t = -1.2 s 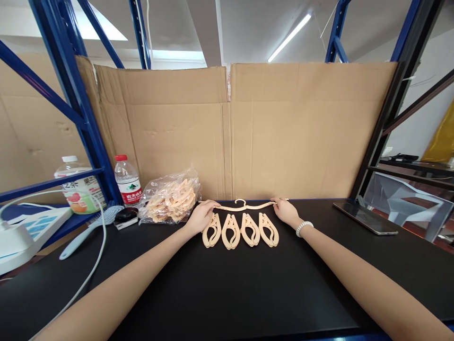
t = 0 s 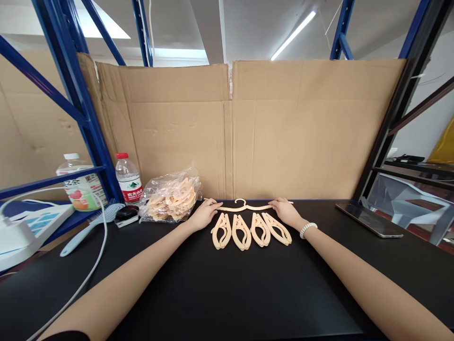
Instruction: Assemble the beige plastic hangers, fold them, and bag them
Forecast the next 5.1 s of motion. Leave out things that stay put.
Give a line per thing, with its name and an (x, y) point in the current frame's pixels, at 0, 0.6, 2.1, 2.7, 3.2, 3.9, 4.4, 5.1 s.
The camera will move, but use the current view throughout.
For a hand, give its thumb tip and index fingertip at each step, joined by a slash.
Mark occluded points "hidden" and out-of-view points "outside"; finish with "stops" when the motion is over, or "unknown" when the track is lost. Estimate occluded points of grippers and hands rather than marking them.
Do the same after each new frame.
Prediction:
beige folding hanger: (244, 207) (243, 203) (241, 200) (244, 200) (230, 188) (241, 198) stops
left hand: (216, 210)/(224, 205) (217, 206)/(220, 209) (216, 213)/(215, 205) (218, 214)/(216, 206) (211, 208)/(207, 202) (220, 217)/(215, 211) (218, 215)/(214, 209) (215, 208)/(212, 200)
right hand: (274, 206)/(268, 205) (275, 201)/(271, 203) (285, 197)/(278, 198) (283, 198)/(278, 202) (275, 198)/(275, 210) (271, 205)/(281, 195) (263, 215)/(260, 205) (274, 202)/(276, 198)

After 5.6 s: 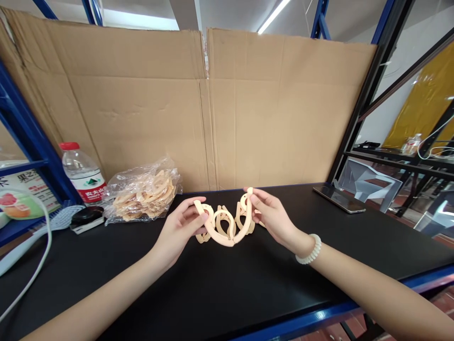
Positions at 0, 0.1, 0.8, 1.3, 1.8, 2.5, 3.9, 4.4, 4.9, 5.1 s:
beige folding hanger: (227, 225) (226, 230) (226, 234) (229, 231) (229, 239) (200, 230) (185, 221) (195, 203) stops
beige folding hanger: (204, 231) hidden hidden hidden hidden hidden (208, 215) (214, 200) stops
beige folding hanger: (225, 222) (225, 222) (225, 222) (225, 222) (225, 222) (225, 222) (226, 215) (227, 200) stops
beige folding hanger: (245, 218) (245, 218) (245, 218) (245, 218) (245, 218) (245, 218) (242, 212) (242, 199) stops
beige folding hanger: (259, 216) (259, 216) (259, 216) (259, 216) (259, 216) hidden (256, 208) (254, 198) hidden hidden
left hand: (210, 213)/(206, 200) (215, 219)/(212, 205) (218, 221)/(216, 206) (222, 221)/(221, 209) (225, 226)/(228, 218) (200, 208)/(196, 213) (231, 247)/(223, 219) (232, 220)/(226, 200) (222, 211)/(219, 192) (218, 211)/(222, 195)
right hand: (250, 196)/(242, 192) (239, 209)/(230, 205) (232, 219)/(227, 217) (232, 219)/(232, 216) (227, 229)/(223, 230) (240, 211)/(231, 214) (234, 241)/(229, 215) (230, 214)/(231, 198) (238, 204)/(238, 193) (242, 201)/(244, 197)

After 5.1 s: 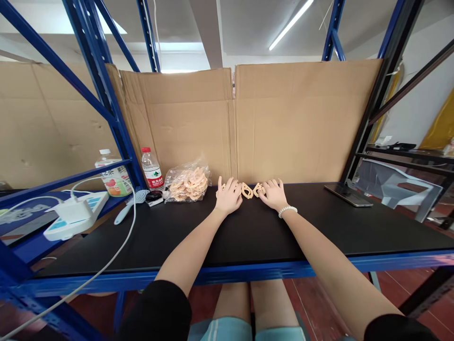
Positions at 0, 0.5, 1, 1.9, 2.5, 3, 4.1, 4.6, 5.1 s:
clear plastic bag: (187, 173) (187, 173) (191, 175) (254, 210) (256, 218) (255, 232) (249, 229) (253, 220) (254, 221)
left hand: (241, 196)/(244, 185) (206, 177)/(199, 163) (208, 171)/(211, 171) (246, 225)/(244, 228) (248, 224)/(248, 203) (246, 229)/(251, 205) (228, 199)/(224, 196) (247, 237)/(257, 219) (248, 240)/(256, 211)
right hand: (259, 190)/(261, 188) (261, 189)/(263, 194) (261, 188)/(262, 194) (291, 182)/(287, 187) (267, 198)/(265, 203) (256, 222)/(249, 205) (258, 222)/(251, 205) (260, 219)/(255, 203) (266, 227)/(260, 215)

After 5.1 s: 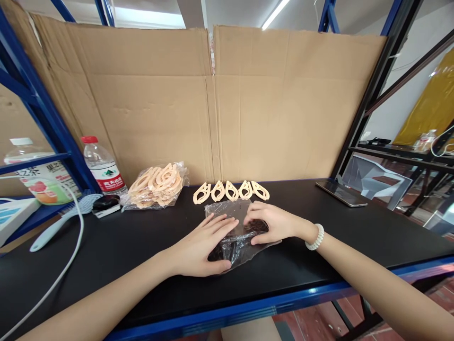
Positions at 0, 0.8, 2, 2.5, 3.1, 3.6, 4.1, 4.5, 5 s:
beige folding hanger: (260, 191) (260, 191) (282, 239) (299, 260) (263, 253) (247, 251) (248, 227) (252, 217) (247, 213)
clear plastic bag: (238, 233) (238, 228) (223, 225) (237, 230) (240, 230) (242, 229) (240, 230) stops
left hand: (228, 264)/(240, 223) (226, 257)/(246, 242) (226, 248)/(237, 247) (232, 257)/(252, 242) (231, 263)/(253, 244) (234, 265)/(255, 234) (233, 269)/(253, 232) (235, 269)/(256, 232) (234, 256)/(251, 224)
right hand: (252, 243)/(245, 226) (267, 190)/(262, 194) (310, 274)/(288, 247) (350, 318)/(318, 290) (334, 333)/(288, 295) (252, 290)/(243, 279) (247, 253)/(245, 251) (256, 246)/(252, 230) (248, 247)/(248, 234)

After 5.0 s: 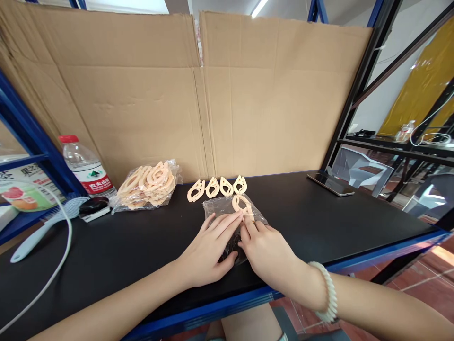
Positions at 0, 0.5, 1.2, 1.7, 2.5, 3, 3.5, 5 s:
beige folding hanger: (240, 185) (240, 185) (240, 185) (258, 186) (276, 223) (280, 246) (287, 224) hidden
left hand: (232, 250)/(247, 218) (229, 248)/(246, 216) (227, 252)/(246, 218) (226, 248)/(246, 216) (227, 244)/(240, 239) (222, 238)/(237, 231) (220, 240)/(237, 222) (221, 251)/(241, 220)

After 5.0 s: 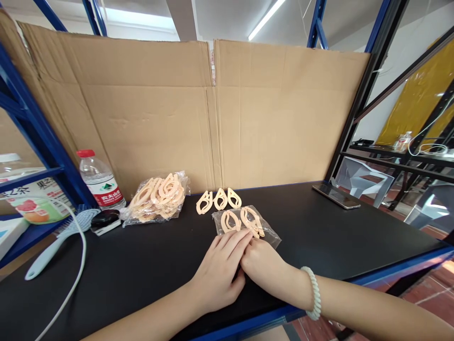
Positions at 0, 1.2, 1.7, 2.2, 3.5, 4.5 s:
beige folding hanger: (234, 198) (238, 196) (255, 196) (259, 196) (287, 233) (293, 256)
left hand: (236, 267)/(256, 235) (230, 267)/(253, 241) (227, 257)/(250, 235) (227, 254)/(249, 233) (231, 246)/(249, 231) (229, 254)/(248, 221)

